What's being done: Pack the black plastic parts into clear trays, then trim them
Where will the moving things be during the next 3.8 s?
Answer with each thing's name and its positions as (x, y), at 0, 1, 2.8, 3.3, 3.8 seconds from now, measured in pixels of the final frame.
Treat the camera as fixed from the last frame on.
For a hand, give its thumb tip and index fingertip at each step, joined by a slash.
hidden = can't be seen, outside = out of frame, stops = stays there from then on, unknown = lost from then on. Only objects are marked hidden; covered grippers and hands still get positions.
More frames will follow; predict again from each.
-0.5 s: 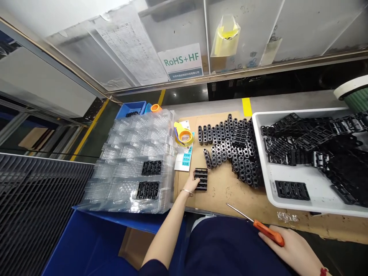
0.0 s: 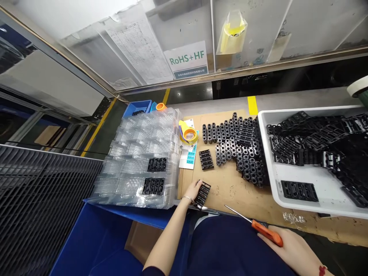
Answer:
orange-handled screwdriver: (258, 227) (257, 221) hidden (265, 222) (259, 224)
black plastic part: (190, 168) (159, 146) stops
black plastic part: (206, 159) (206, 159) (162, 129) stops
black plastic part: hidden hidden (218, 154) (218, 154) (210, 158)
right hand: (258, 232)/(270, 247) (254, 226)/(261, 237) unknown

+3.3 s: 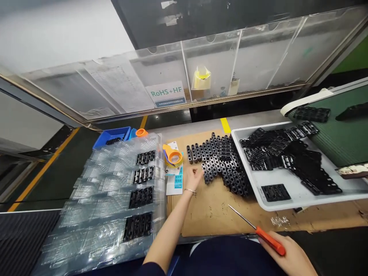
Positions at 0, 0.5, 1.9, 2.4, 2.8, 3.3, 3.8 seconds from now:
orange-handled screwdriver: (262, 233) (257, 238) hidden (259, 232) (275, 246) (277, 259) hidden
black plastic part: (206, 172) (199, 179) (149, 142) (149, 142) (150, 142) (150, 143) hidden
left hand: (198, 168)/(195, 166) (198, 175)/(198, 175) (156, 144)/(151, 140) unknown
right hand: (260, 239)/(266, 250) (259, 242)/(273, 259) unknown

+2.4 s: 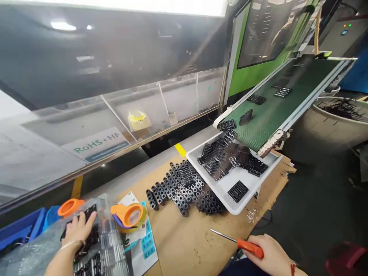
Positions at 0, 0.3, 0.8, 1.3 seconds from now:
orange-handled screwdriver: (241, 244) (256, 247) (263, 260) hidden
right hand: (242, 248)/(250, 257) (257, 251)/(267, 264) (263, 264)/outside unknown

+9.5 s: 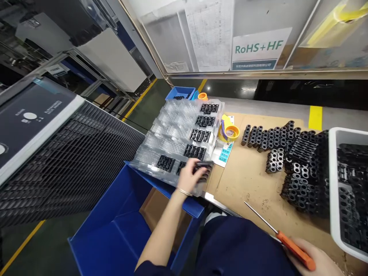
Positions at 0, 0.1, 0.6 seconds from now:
orange-handled screwdriver: (281, 237) (277, 234) (265, 227)
black plastic part: (202, 170) (177, 152) (171, 147)
left hand: (205, 167)/(201, 163) (182, 154)/(180, 147) (176, 152)/(177, 143)

